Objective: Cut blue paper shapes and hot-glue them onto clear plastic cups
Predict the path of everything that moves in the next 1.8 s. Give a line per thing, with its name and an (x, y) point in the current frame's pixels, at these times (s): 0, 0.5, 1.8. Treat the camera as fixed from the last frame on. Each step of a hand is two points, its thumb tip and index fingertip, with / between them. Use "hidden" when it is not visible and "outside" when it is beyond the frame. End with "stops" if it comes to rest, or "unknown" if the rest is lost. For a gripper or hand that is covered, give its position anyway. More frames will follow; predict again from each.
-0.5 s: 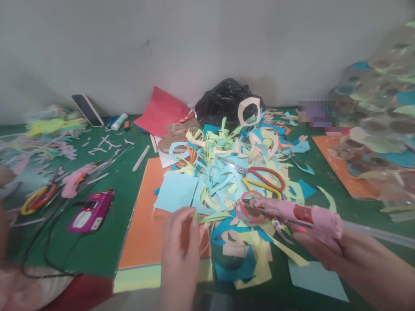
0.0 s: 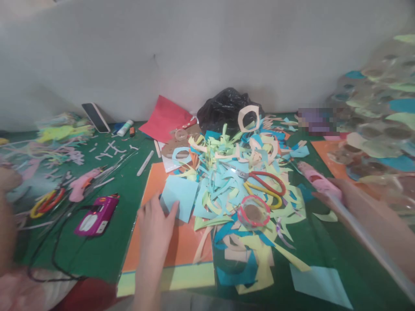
light blue paper square: (180, 197) (172, 200) (253, 211)
left hand: (174, 201)/(161, 194) (151, 206)/(151, 206) (230, 197)/(227, 203)

